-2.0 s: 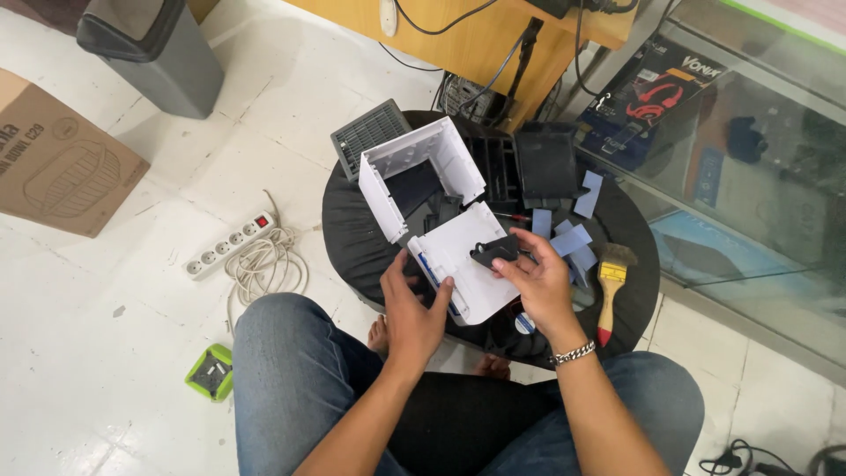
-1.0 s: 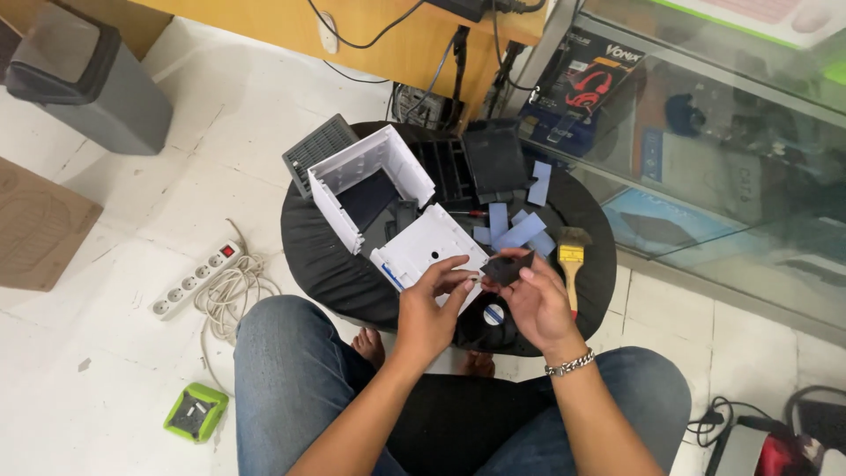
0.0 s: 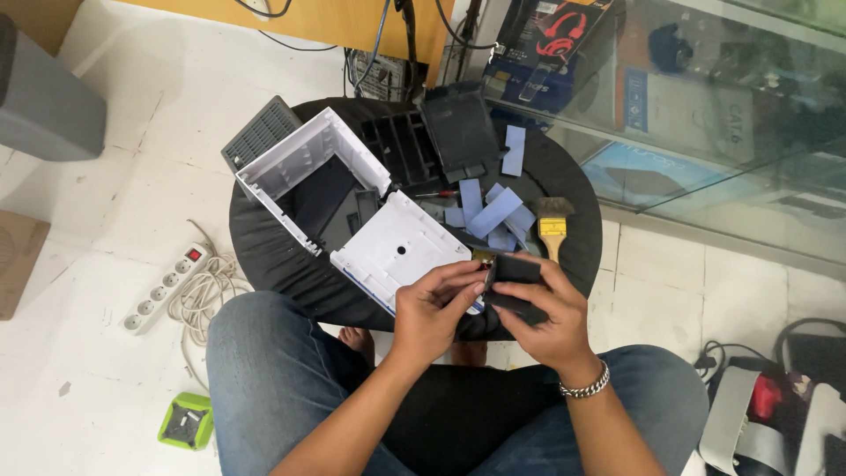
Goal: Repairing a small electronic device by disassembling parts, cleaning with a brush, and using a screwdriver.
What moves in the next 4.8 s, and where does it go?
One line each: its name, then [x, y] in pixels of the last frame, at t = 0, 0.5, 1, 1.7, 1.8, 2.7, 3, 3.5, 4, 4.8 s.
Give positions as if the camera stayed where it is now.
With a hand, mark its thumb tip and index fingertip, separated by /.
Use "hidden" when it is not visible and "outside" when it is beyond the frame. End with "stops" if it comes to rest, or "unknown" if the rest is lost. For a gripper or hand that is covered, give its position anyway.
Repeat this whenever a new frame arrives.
small black plastic holder: [516, 284] [518, 286] [517, 279] [525, 285] [526, 282] [520, 285] [519, 287] [514, 297] [515, 304] [518, 297]
small round wired disc: [486, 267] [489, 272] [496, 280] [489, 276] [484, 274] [500, 285] [499, 291] [504, 292] [503, 296] [512, 291]
left hand: [490, 287]/[482, 261] [484, 289]/[480, 253] [490, 294]/[488, 264] [485, 284]/[480, 266] [481, 280]/[475, 262] [498, 296]/[498, 281] [497, 299]/[498, 285] [496, 298]/[499, 282] [489, 298]/[494, 288] [491, 312]/[505, 292]
right hand: [492, 299]/[494, 287] [494, 301]/[498, 288] [510, 293]/[507, 290] [514, 274]/[512, 259] [518, 275]/[518, 260] [520, 280]/[515, 261] [516, 283]/[509, 264] [515, 286]/[502, 272] [515, 284]/[495, 282] [520, 282]/[510, 274]

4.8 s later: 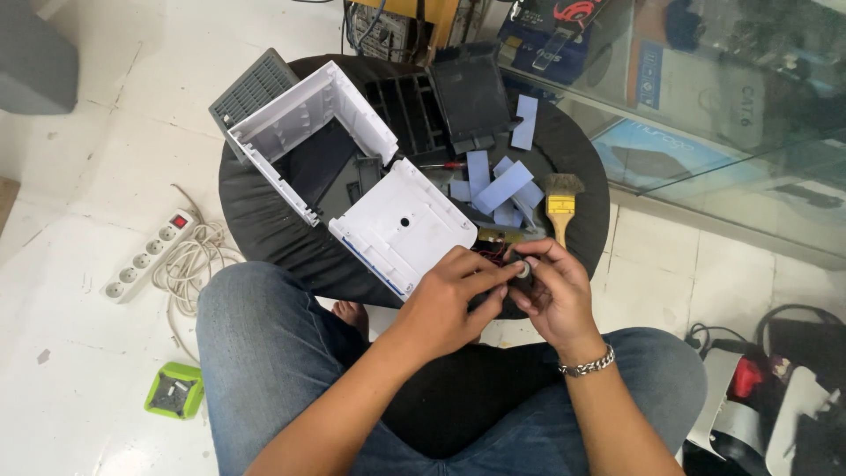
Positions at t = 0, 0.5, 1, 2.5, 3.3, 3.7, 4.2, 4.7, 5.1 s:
small black plastic holder: [526, 275] [525, 276] [521, 275] [406, 184] [415, 211] [420, 223] [424, 209] [431, 216] [432, 221]
small round wired disc: [524, 268] [510, 275] [499, 264] [396, 184] hidden hidden [412, 206] [417, 208] [415, 217]
left hand: [503, 290]/[520, 270] [505, 284]/[509, 264] [493, 279]/[494, 261] [385, 187]/[388, 175] [392, 205]/[393, 201] [400, 218]/[398, 210] [403, 212]/[400, 205] [412, 214]/[410, 205] [407, 225]/[405, 216]
right hand: [529, 259]/[519, 251] [526, 263]/[522, 252] [508, 275]/[523, 242] [443, 207]/[435, 198] [443, 248]/[436, 239] [437, 257]/[447, 213] [435, 231]/[448, 190] [446, 228]/[441, 205] [443, 241]/[441, 207]

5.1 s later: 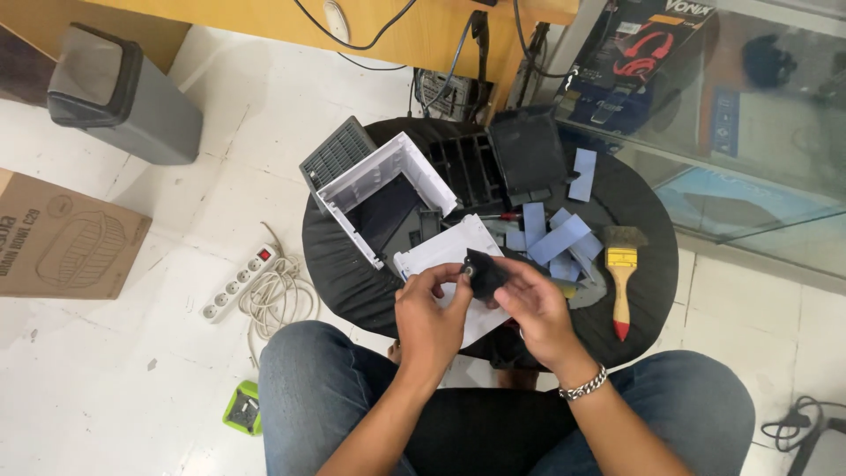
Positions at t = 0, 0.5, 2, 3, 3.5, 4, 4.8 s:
white plastic cover panel: [452, 264] [452, 264] [480, 303] [470, 293] stops
small black plastic holder: [485, 274] [479, 263] [476, 270] [495, 346] [483, 349] [488, 352] [476, 345]
left hand: [462, 277]/[460, 269] [459, 260]/[456, 252] [462, 267]/[461, 257] [478, 330]/[478, 320] [469, 329]/[468, 321] [477, 333]/[478, 325] [441, 320]/[457, 299]
right hand: [496, 293]/[494, 260] [497, 278]/[494, 251] [507, 327]/[525, 281] [513, 310]/[523, 275] [509, 357]/[497, 308] [486, 375]/[487, 315] [487, 369]/[495, 308]

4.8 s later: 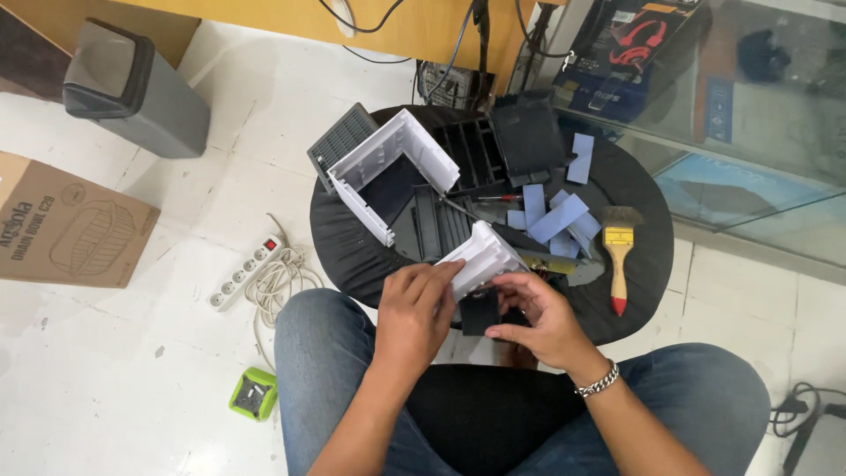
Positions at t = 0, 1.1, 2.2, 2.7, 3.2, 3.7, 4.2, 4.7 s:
white plastic cover panel: [476, 262] [474, 260] [463, 252] [459, 251] [455, 255] [455, 255] [457, 260] [453, 264]
small black plastic holder: [478, 311] [482, 306] [481, 276] [479, 272] [470, 274] stops
left hand: [445, 286]/[461, 263] [468, 294]/[460, 254] [462, 276]/[432, 232] [465, 273]/[427, 231] [458, 274]/[420, 237] [456, 269]/[423, 238] [459, 276]/[416, 241] [455, 277]/[412, 245]
right hand: [489, 337]/[496, 279] [487, 322]/[498, 282] [492, 276]/[500, 264] [487, 264]/[492, 254] [477, 270]/[482, 257] [476, 268]/[481, 254] [536, 246]/[532, 243] [731, 241]/[715, 250]

